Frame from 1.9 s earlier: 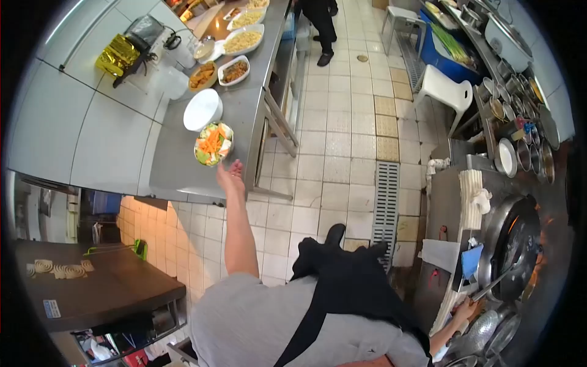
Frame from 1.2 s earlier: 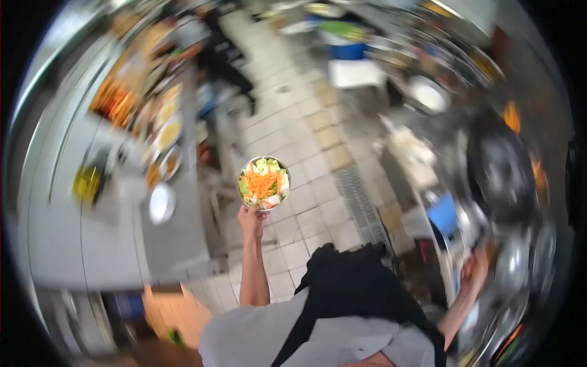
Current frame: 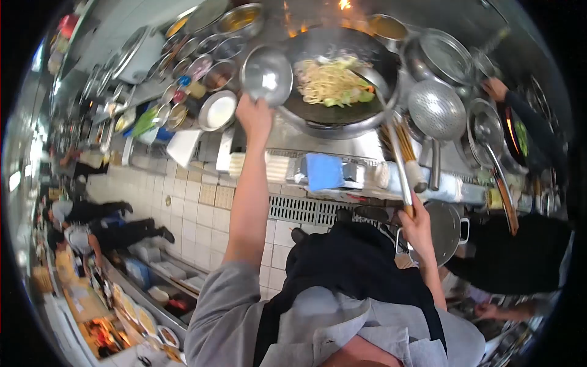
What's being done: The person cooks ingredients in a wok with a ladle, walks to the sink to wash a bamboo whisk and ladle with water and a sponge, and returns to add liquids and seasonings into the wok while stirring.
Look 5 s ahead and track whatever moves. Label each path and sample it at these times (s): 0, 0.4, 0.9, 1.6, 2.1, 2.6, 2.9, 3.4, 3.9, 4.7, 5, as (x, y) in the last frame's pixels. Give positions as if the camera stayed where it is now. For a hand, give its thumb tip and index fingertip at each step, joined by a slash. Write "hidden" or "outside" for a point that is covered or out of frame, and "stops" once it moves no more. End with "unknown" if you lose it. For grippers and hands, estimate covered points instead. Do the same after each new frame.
small steel bowl: (267, 76) (204, 343) outside hidden hidden hidden hidden hidden hidden hidden hidden
long steel ladle with wooden grip: (392, 133) (239, 104) (212, 106) (345, 94) (217, 62) (210, 67) (261, 77) (341, 128) (350, 117) (383, 171) (404, 245)
large black wok: (338, 78) (338, 78) (338, 78) (338, 78) (338, 78) (338, 78) (338, 78) (334, 76) (330, 84) (329, 61) (336, 61)
left hand: (261, 99)/(260, 96) (206, 320)/(206, 320) (211, 349)/(217, 346) (221, 205)/(214, 195) (239, 172)/(232, 155) (232, 176)/(226, 162) (229, 169)/(226, 158) (327, 130)/(325, 124) (329, 154)/(316, 157) (330, 132)/(318, 132) (339, 134)/(331, 124)
right hand: (402, 213)/(407, 191) (276, 153)/(271, 141) (230, 116)/(232, 120) (361, 164)/(367, 139) (234, 89)/(235, 86) (223, 83)/(222, 82) (274, 118)/(278, 110) (348, 199)/(358, 173) (376, 184)/(382, 161) (357, 257)/(374, 237) (354, 294)/(362, 292)

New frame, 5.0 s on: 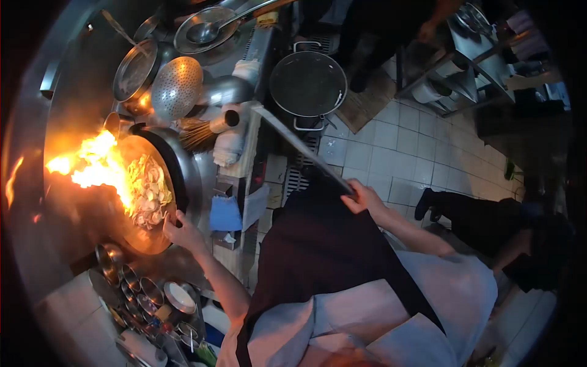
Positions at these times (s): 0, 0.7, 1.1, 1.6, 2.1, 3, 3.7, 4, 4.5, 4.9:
long steel ladle with wooden grip: (289, 138) (337, 97) (345, 93) (334, 93) (340, 83) (169, 175) (330, 93) (325, 103) (315, 91) (168, 162)
left hand: (176, 212)/(170, 216) (223, 132)/(230, 107) (230, 103)/(231, 96) (232, 103)/(232, 82) (279, 218)/(270, 204) (307, 267)/(301, 265) (284, 263)/(280, 260) (287, 263)/(285, 262) (288, 259)/(286, 256) (300, 265)/(299, 264)
right hand: (344, 198)/(345, 185) (362, 144)/(361, 134) (365, 130)/(362, 120) (356, 113)/(349, 112) (383, 114)/(368, 110) (220, 177)/(205, 164) (354, 133)/(350, 116) (349, 126)/(342, 124) (377, 138)/(355, 124) (231, 153)/(208, 167)

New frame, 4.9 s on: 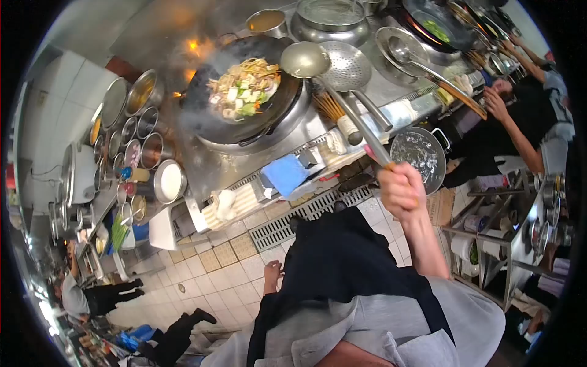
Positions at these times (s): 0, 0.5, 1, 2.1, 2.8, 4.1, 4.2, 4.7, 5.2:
long steel ladle with wooden grip: (349, 110) (373, 120) (430, 187) (366, 98) (437, 210) (387, 317) (388, 316) (390, 311) (403, 304)
left hand: (280, 263)/(279, 260) (280, 275)/(281, 275) (273, 235)/(273, 233) (343, 187)/(336, 172) (364, 200)/(362, 190) (371, 186)/(368, 182) (368, 188)/(366, 184) (372, 190)/(365, 184) (355, 134)/(336, 137)
right hand: (398, 165)/(367, 150) (384, 193)/(390, 165) (415, 225)/(424, 211) (409, 158)/(388, 138) (416, 273)/(428, 250) (360, 340)/(369, 334) (361, 339)/(370, 333) (365, 334)/(374, 329) (380, 324)/(387, 318)

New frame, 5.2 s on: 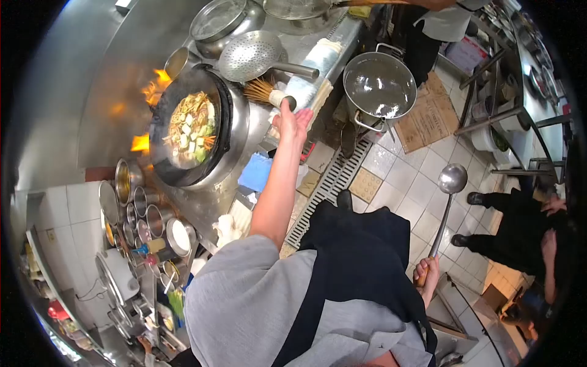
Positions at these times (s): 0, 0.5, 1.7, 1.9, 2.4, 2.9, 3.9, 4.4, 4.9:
long steel ladle with wooden grip: (442, 225) (441, 222) (532, 225) (543, 221) (561, 200) hidden hidden hidden hidden
bamboo whisk with white wrapped handle: (271, 95) (262, 96) (513, 185) (533, 201) (559, 196) (564, 149) hidden hidden hidden
left hand: (284, 100)/(278, 113) (253, 98)/(258, 97) (517, 187)/(511, 190) (537, 199)/(532, 202) (562, 193)/(560, 195) unknown
right hand: (429, 258)/(434, 248) (429, 255)/(433, 249) (540, 236)/(540, 240) (552, 230)/(552, 234) unknown

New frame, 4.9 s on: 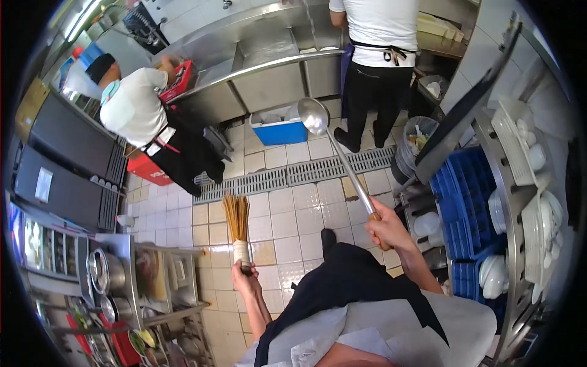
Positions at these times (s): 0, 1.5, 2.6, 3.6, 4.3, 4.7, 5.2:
long steel ladle with wooden grip: (346, 167) (305, 60) (331, 76) stops
bamboo whisk with white wrapped handle: (238, 233) (237, 51) (311, 24) (324, 30) (312, 19) (318, 30) (324, 33)
blue-green scouring sponge: hidden hidden hidden outside (318, 12) (328, 10) (330, 22)
left hand: (236, 261)/(241, 259) (226, 64)/(227, 68) (304, 23)/(304, 25) (320, 33)/(321, 37) (308, 11)/(309, 15) (323, 23)/(322, 26) (328, 30)/(325, 27)
right hand: (369, 229)/(363, 196) (296, 42)/(297, 43) (324, 28)/(324, 30) outside/(354, 0) (311, 14)/(317, 11) (325, 9)/(330, 9) (330, 23)/(336, 20)

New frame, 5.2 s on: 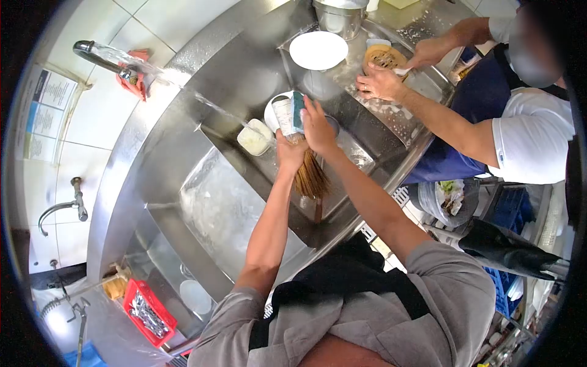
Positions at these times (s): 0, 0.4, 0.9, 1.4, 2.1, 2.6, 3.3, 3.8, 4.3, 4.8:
long steel ladle with wooden grip: (321, 188) (321, 188) (321, 188) (321, 188) (321, 188) (321, 188) (321, 188) (321, 188) (326, 171) (329, 172)
bamboo whisk with white wrapped handle: (301, 150) (301, 150) (270, 147) (287, 145) (330, 128) (331, 116) (339, 111) (383, 78) stops
blue-green scouring sponge: (298, 109) (290, 106) (299, 108) (320, 109) (342, 95) (346, 88) (337, 100) (401, 144) (350, 147) (326, 150)
left hand: (306, 138)/(289, 125) (305, 151)/(313, 140) (292, 138)/(284, 129) (307, 144)/(301, 133) (335, 136)/(325, 117) (338, 126)/(327, 109) (319, 136)/(314, 118) (366, 112)/(355, 97) (331, 194)/(329, 195) (339, 196)/(332, 192)
right hand: (301, 113)/(307, 95) (303, 107)/(289, 105) (287, 119)/(294, 99) (315, 113)/(317, 108) (333, 87)/(333, 93) (346, 82)/(336, 88) (335, 106)/(333, 94) (399, 149)/(404, 132) (347, 141)/(349, 142) (330, 135)/(323, 151)

